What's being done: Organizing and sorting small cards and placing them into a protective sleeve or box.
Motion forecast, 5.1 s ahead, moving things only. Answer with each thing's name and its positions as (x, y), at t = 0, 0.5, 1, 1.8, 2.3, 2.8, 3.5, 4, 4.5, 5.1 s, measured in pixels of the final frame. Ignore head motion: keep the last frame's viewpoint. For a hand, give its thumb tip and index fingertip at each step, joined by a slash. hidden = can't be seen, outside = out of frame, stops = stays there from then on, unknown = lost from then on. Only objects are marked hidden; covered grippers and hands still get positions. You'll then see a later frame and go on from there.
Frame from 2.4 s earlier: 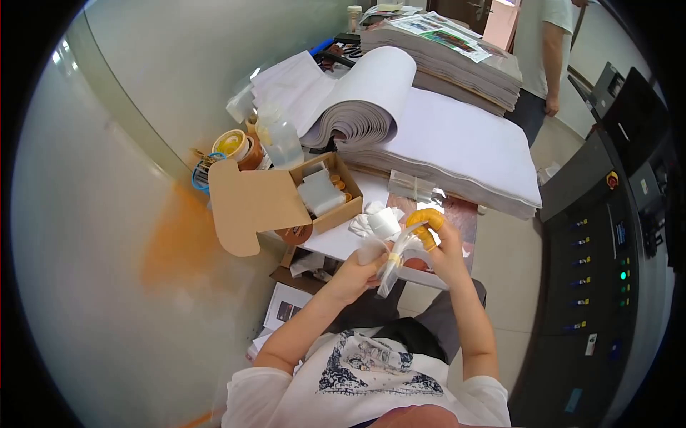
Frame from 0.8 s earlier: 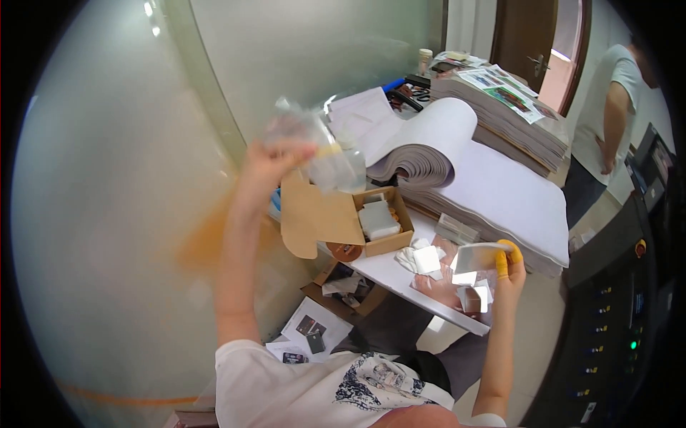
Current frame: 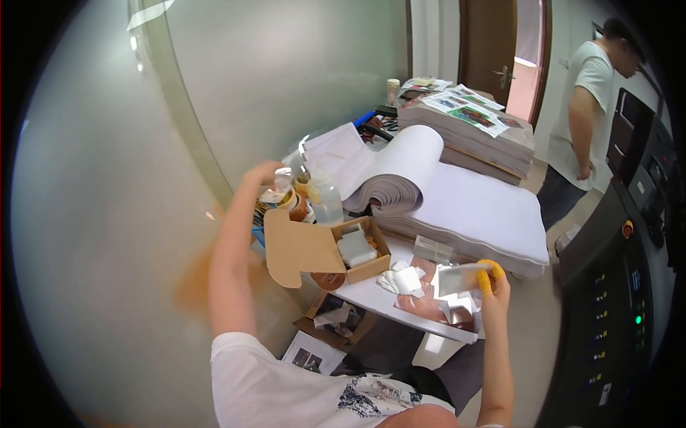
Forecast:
stack of clear plastic sleeves: (461, 279) (450, 265) (432, 302) (445, 308) (412, 300) (401, 290) (408, 302) (416, 299) (408, 287) (406, 289)
thin packet of clear sleeves: (433, 250) (433, 250) (433, 250) (433, 250) (433, 250) (429, 251) (406, 281) hidden hidden hidden
rubber band: (434, 250) (434, 250) (434, 250) (434, 250) (434, 250) (435, 251) (453, 252) (468, 253) (456, 262) (415, 280)
left hand: (272, 192)/(284, 170) (362, 227)/(365, 217) (401, 267)/(427, 273) (424, 289)/(445, 290) (423, 301)/(437, 300) (408, 288)/(417, 291) (419, 292)/(429, 287) (427, 307)/(430, 313) (421, 300)/(420, 270) (422, 302)/(416, 262)
right hand: (482, 273)/(481, 262) (469, 260)/(467, 253) (453, 287)/(457, 269) (454, 292)/(455, 271) (452, 268)/(459, 247) (437, 255)/(444, 254) (423, 293)/(422, 282) (475, 249)/(468, 252) (472, 265)/(459, 260) (422, 298)/(417, 280)

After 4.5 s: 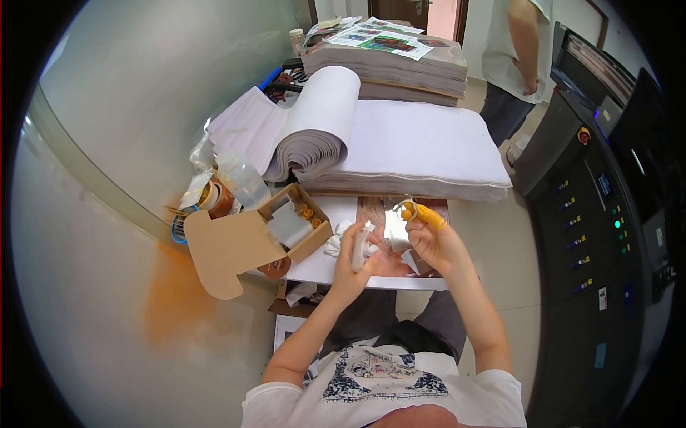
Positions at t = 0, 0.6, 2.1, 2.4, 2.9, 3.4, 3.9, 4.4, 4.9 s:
stack of clear plastic sleeves: (360, 248) (358, 253) (356, 256) (354, 261) (370, 257) (370, 268) (372, 271) (394, 261) (377, 277)
rubber band: (405, 209) (363, 243) (403, 237) (388, 235) (395, 241) (373, 259) (366, 264) (378, 256) (380, 269)
left hand: (379, 258)/(368, 226) (381, 261)/(360, 221) (370, 251)/(374, 252) (372, 255)/(375, 257) (382, 255)/(382, 248) (388, 276)/(390, 255) (392, 273)/(393, 258) (397, 271)/(386, 230) (364, 265)/(371, 252)
right hand: (424, 207)/(408, 205) (378, 260)/(367, 242) (429, 218)/(397, 233) (420, 220)/(386, 224) (390, 257)/(390, 227) (371, 289)/(368, 247) (373, 277)/(369, 264) (389, 267)/(400, 233) (395, 264)/(395, 236)

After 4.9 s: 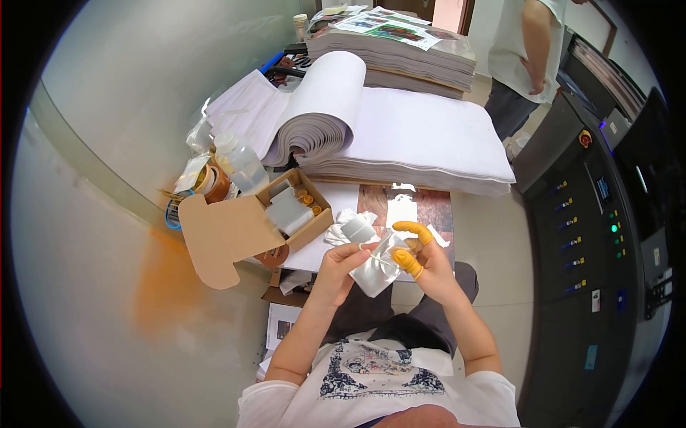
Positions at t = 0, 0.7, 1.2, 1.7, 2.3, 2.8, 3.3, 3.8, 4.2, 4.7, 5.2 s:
stack of clear plastic sleeves: (378, 267) (371, 254) (373, 251) (373, 256) (376, 257) (372, 255) (381, 208) (362, 179) (348, 199) stops
rubber band: (382, 260) (372, 246) (372, 246) (374, 254) (375, 257) (374, 250) (368, 231) (362, 212) (357, 197) (357, 197) hidden
small bunch of clear sleeves: hidden hidden hidden hidden hidden hidden (384, 276) (409, 261) (440, 236) (412, 207) (385, 179)
left hand: (365, 256)/(373, 242) (357, 238)/(391, 235) (357, 237)/(396, 234) (355, 237)/(395, 235) (360, 240)/(392, 234) (358, 236)/(391, 240) (380, 214)/(385, 193) (364, 199)/(379, 172) (412, 276)/(415, 224) (423, 191)/(444, 191) (396, 169)/(406, 175)
right hand: (397, 255)/(398, 226) (386, 269)/(396, 235) (383, 280)/(383, 254) (392, 268)/(391, 257) (395, 272)/(389, 263) (390, 262)/(390, 254) (399, 300)/(400, 297) (443, 266)/(441, 257) (472, 247)/(467, 237) (428, 243)/(421, 233) (436, 257)/(446, 234)

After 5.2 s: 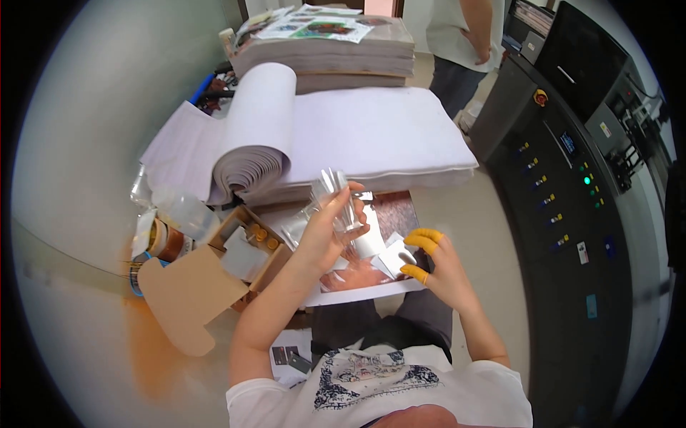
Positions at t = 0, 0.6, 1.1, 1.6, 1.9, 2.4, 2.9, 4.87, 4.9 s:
small bunch of clear sleeves: (338, 200) (339, 205) (362, 219) (365, 232) (370, 238) (370, 232) (368, 231) (338, 208) (338, 208)
square silver card: (399, 258) (403, 259) (398, 259) (393, 259) (393, 263) (390, 256) (397, 259) (376, 190) (378, 189)
left hand: (347, 188)/(360, 190) (352, 197)/(364, 200) (375, 263)/(370, 229) (366, 252)/(368, 222) (387, 253)/(379, 252) (381, 244)/(374, 231) (385, 255)/(377, 239) (345, 198)/(352, 200) (347, 199)/(352, 201)
right hand: (409, 267)/(415, 242) (416, 266)/(408, 247) (412, 270)/(408, 249) (413, 264)/(408, 248) (410, 272)/(402, 250) (409, 266)/(402, 245) (412, 270)/(402, 244) (381, 200)/(378, 172) (387, 196)/(380, 173)

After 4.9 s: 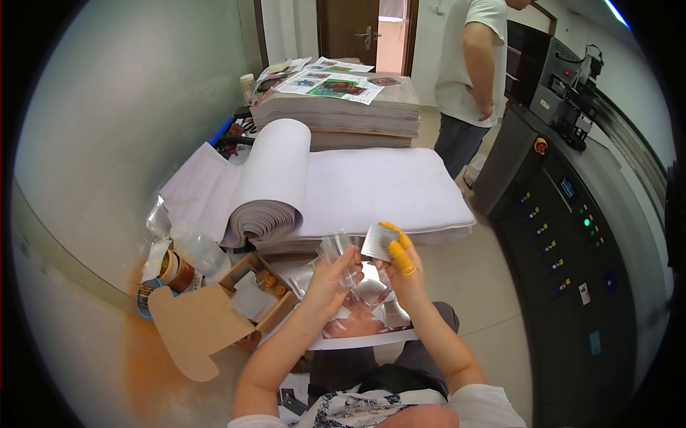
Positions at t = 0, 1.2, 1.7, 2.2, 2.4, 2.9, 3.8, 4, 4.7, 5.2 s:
small bunch of clear sleeves: (341, 258) (343, 256) (333, 256) (331, 252) (332, 251) (330, 250) (319, 248) (317, 246) (319, 246) (331, 249)
square silver card: (379, 242) (381, 244) (370, 248) (365, 253) (361, 261) (356, 265) (361, 282) stops
square silver card: hidden hidden hidden hidden hidden (394, 312) (394, 312) (394, 312) (395, 312) (415, 294)
left hand: (350, 250)/(355, 252) (361, 255)/(361, 250) (355, 250)/(352, 242) (352, 249)/(347, 239) (354, 250)/(349, 240) (351, 247)/(349, 239) (316, 225)/(327, 226) (323, 227)/(330, 226) (330, 234)/(336, 231) (326, 235)/(346, 226)
right hand: (387, 248)/(381, 226) (388, 250)/(394, 231) (380, 256)/(387, 239) (379, 256)/(379, 245) (380, 255)/(379, 244) (377, 260)/(374, 251) (397, 298)/(389, 279) (413, 318)/(408, 298) (414, 310)/(413, 302) (408, 316)/(415, 282)

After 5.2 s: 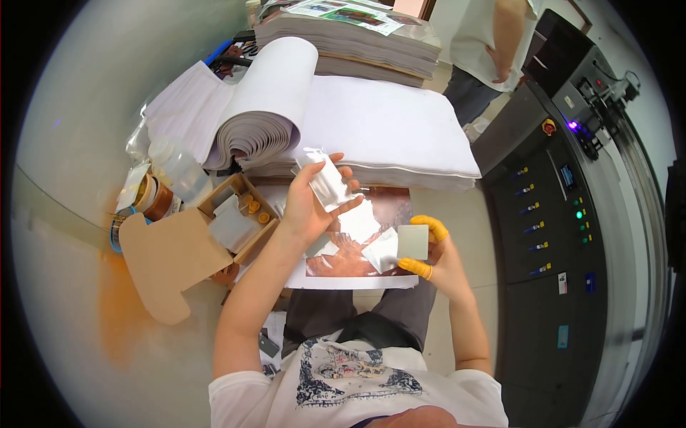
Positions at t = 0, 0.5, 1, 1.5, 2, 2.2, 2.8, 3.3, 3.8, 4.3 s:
small bunch of clear sleeves: (326, 180) (331, 185) (348, 192) (351, 191) (343, 183) (344, 183) (336, 177) (318, 171) (324, 177) (326, 176)
square silver card: (413, 242) (412, 218) (411, 182) (391, 194) (381, 200) (369, 214) (361, 214) (357, 221) stops
left hand: (323, 163)/(345, 156) (348, 176)/(354, 180) (374, 215)/(367, 198) (373, 200)/(372, 197) (368, 193)/(364, 188) (366, 194)/(360, 187) (363, 187)/(358, 180) (329, 157)/(339, 161) (333, 161)/(344, 171) (337, 166)/(349, 174)
right hand: (400, 265)/(411, 229) (422, 217)/(415, 201) (419, 196)/(429, 173) (401, 200)/(406, 181) (395, 206)/(400, 190) (397, 207)/(395, 194) (388, 207)/(383, 194) (381, 219)/(380, 200) (399, 251)/(399, 241) (403, 259)/(398, 241)

